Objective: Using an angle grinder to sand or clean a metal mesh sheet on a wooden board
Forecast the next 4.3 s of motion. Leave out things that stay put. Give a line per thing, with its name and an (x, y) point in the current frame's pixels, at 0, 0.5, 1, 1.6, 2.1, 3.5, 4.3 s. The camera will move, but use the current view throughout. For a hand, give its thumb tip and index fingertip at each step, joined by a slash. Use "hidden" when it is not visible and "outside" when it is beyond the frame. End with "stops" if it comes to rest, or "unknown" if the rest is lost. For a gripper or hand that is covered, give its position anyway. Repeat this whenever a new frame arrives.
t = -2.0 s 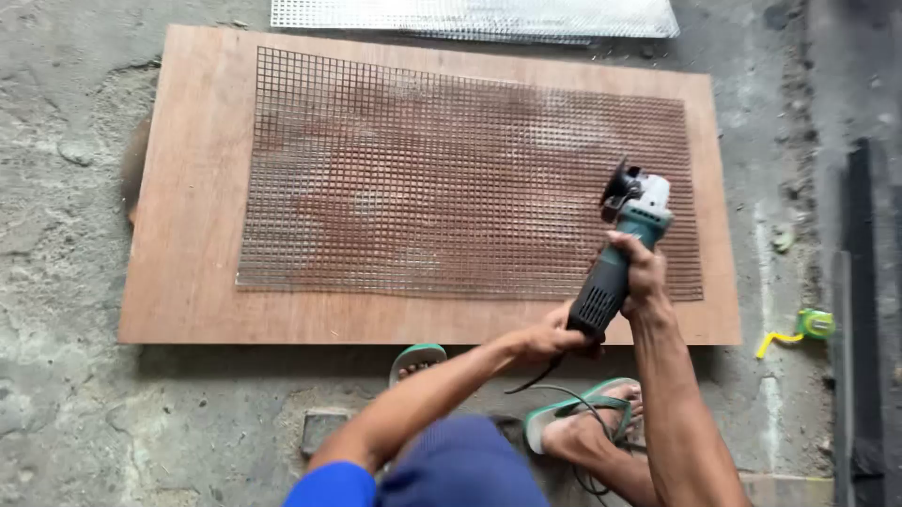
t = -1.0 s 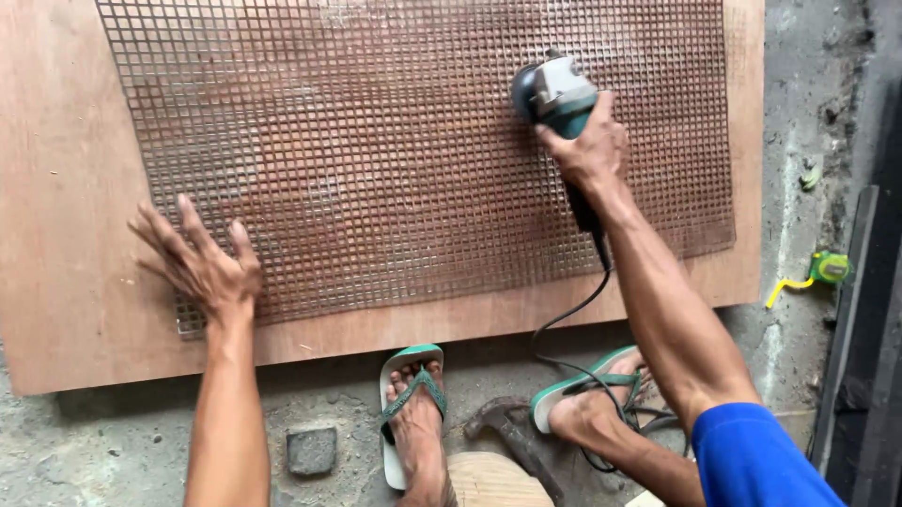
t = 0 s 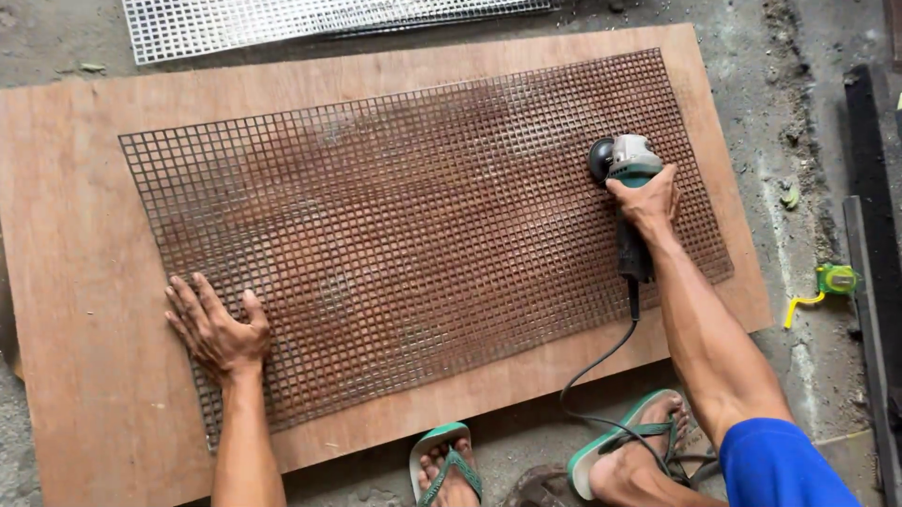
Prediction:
teal corded angle grinder: (634, 186) (507, 185) (405, 191) (557, 138) (423, 134) (547, 127) (376, 177)
left hand: (253, 294)/(198, 274) (239, 292)/(185, 271) (232, 297)/(181, 276) (227, 301)/(180, 278) (244, 297)/(186, 272) (250, 297)/(183, 274) (529, 210)/(509, 192)
right hand: (609, 181)/(657, 169) (478, 181)/(527, 148) (383, 187)/(412, 142) (536, 141)/(564, 109) (406, 132)/(442, 97) (524, 130)/(566, 104) (377, 201)/(402, 166)

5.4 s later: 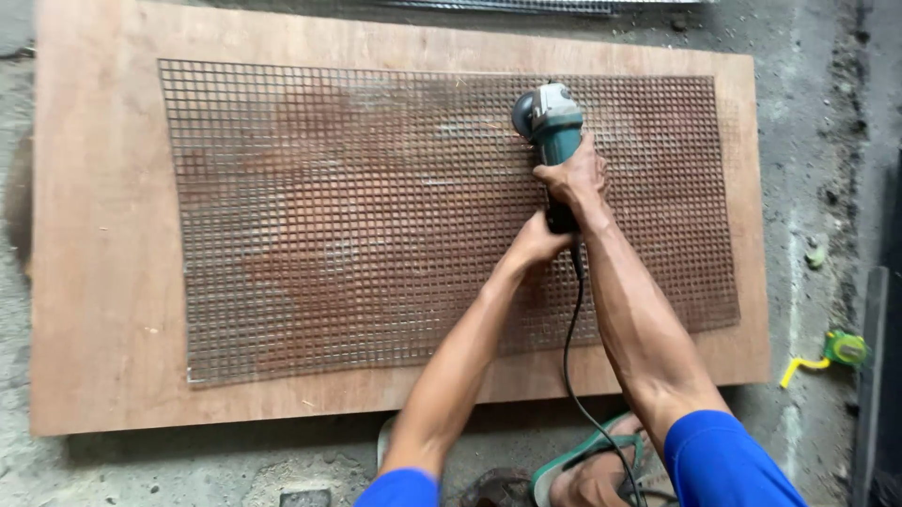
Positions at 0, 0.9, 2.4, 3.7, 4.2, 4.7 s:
teal corded angle grinder: (560, 148) (605, 144) (665, 134) (652, 119) (699, 169) (687, 146)
left hand: (583, 242)/(570, 221) (246, 293)/(200, 269) (239, 285)/(187, 257) (235, 280)/(186, 253) (239, 280)/(189, 250) (268, 277)/(232, 241)
right hand: (539, 169)/(579, 140) (579, 164)/(626, 143) (635, 150)/(683, 137) (632, 142)/(671, 122) (691, 140)/(701, 149) (659, 160)/(723, 117)

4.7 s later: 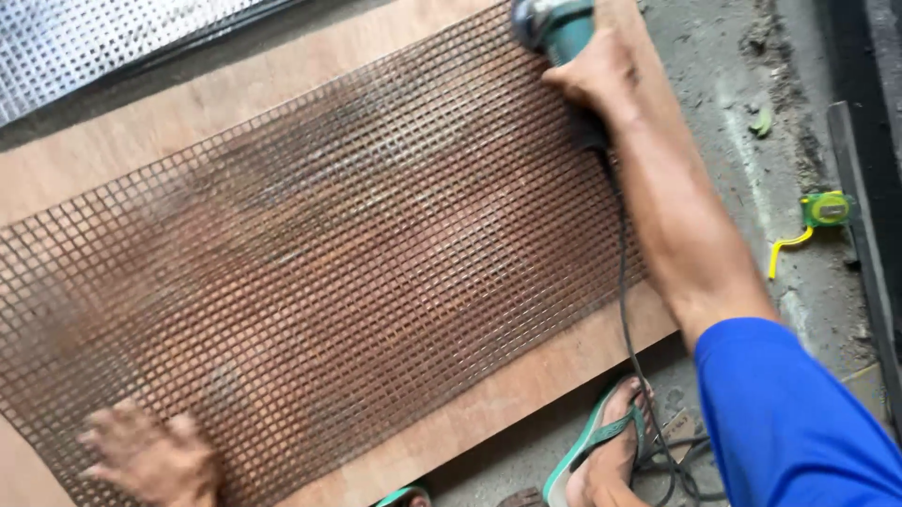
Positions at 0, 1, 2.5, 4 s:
teal corded angle grinder: (572, 45) (591, 43) (424, 209) (380, 267)
left hand: (183, 417)/(122, 404) (362, 321)/(287, 303) (295, 342)/(264, 322) (261, 367)/(230, 349)
right hand: (548, 76)/outside (567, 76)/(618, 38) (427, 240)/(451, 199) (387, 297)/(406, 248)

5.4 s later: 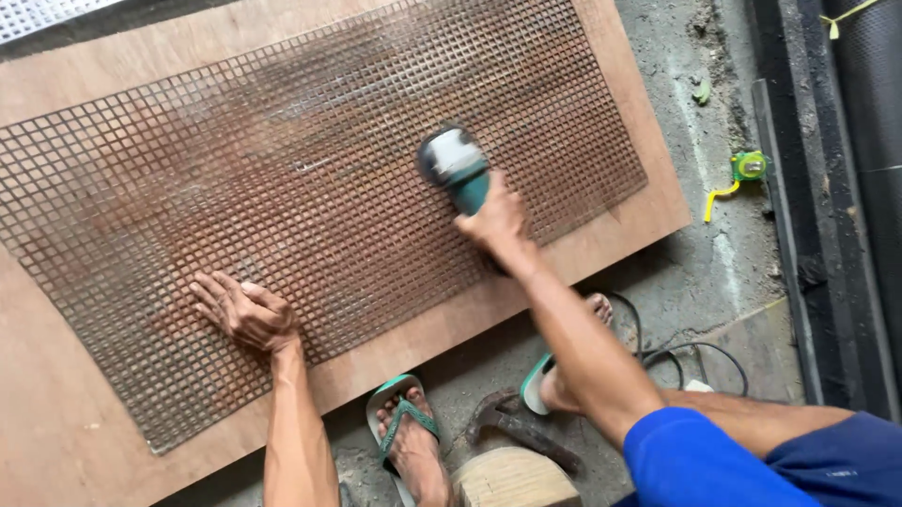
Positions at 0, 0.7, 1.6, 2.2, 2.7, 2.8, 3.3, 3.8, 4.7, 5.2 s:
teal corded angle grinder: (469, 189) (624, 148) (499, 151) (581, 102) (590, 94) (555, 115) (340, 168) (550, 106) (395, 80) (348, 63)
left hand: (245, 284)/(217, 270) (255, 284)/(213, 270) (250, 285)/(215, 272) (253, 289)/(213, 274) (245, 295)/(205, 280) (246, 293)/(207, 280) (218, 312)/(168, 296) (204, 324)/(148, 313) (193, 327)/(135, 316) (191, 331)/(133, 320)
right hand: (464, 215)/(489, 180) (600, 170)/(639, 144) (492, 178)/(519, 144) (561, 126)/(602, 100) (568, 116)/(608, 97) (534, 143)/(573, 112) (345, 199)/(365, 158) (534, 137)/(569, 105) (395, 110)/(428, 65) (354, 95)/(379, 45)

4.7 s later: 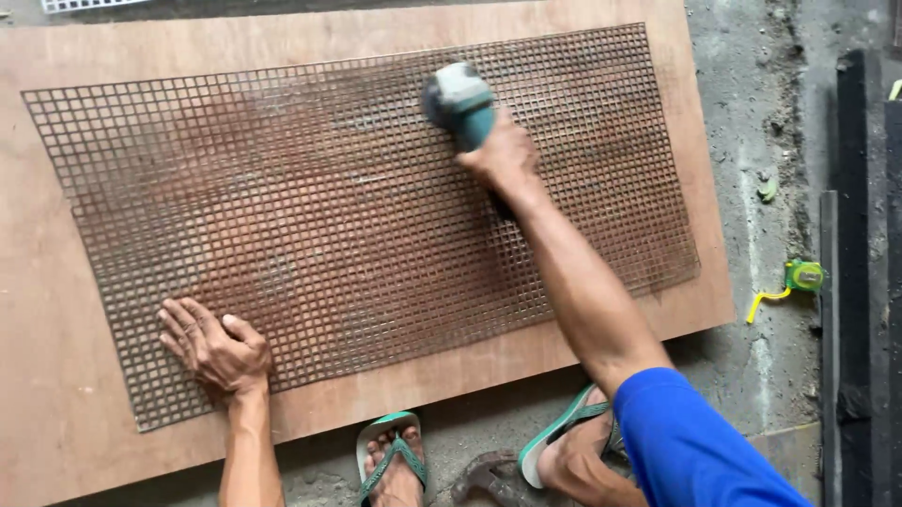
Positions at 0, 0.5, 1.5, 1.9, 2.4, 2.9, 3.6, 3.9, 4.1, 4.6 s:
teal corded angle grinder: (474, 127) (435, 103) (643, 58) (586, 84) (350, 117) (547, 75) (584, 190) (451, 204) (464, 217) (637, 179)
left hand: (230, 318)/(181, 296) (227, 323)/(178, 300) (225, 325)/(179, 303) (226, 326)/(176, 303) (224, 325)/(181, 305) (218, 329)/(167, 306) stops
right hand: (467, 154)/(507, 120) (432, 132)/(467, 92) (618, 80)/(670, 38) (566, 116)/(610, 85) (370, 120)/(378, 96) (527, 100)/(567, 73) (563, 216)/(608, 190) (442, 217)/(493, 207) (454, 244)/(491, 213) (611, 200)/(657, 183)

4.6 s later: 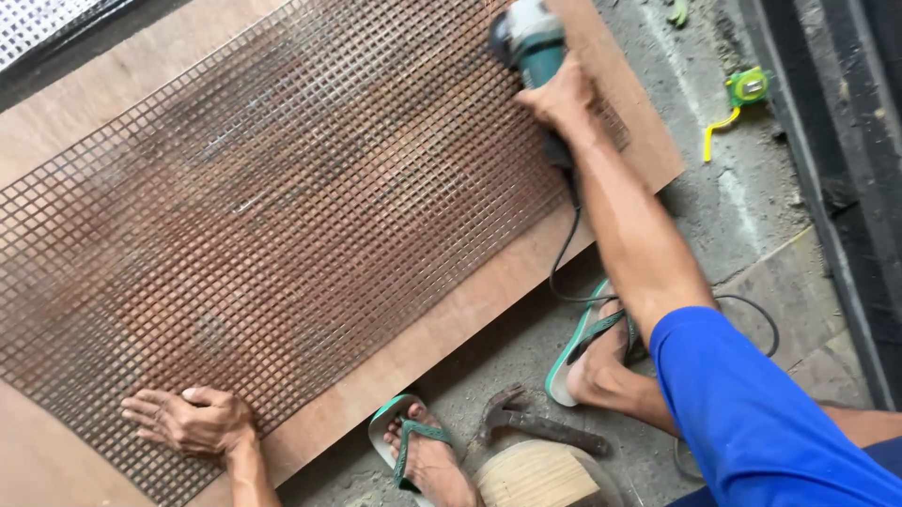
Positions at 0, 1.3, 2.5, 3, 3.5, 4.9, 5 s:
teal corded angle grinder: (543, 68) (528, 148) (535, 203) (422, 292) (532, 187) (550, 157) (542, 153)
right hand: (524, 102)/(565, 63) (510, 174)/(545, 137) (522, 229)/(551, 199) (432, 314)/(444, 279) (524, 213)/(554, 175) (529, 185)/(566, 152) (520, 180)/(556, 148)

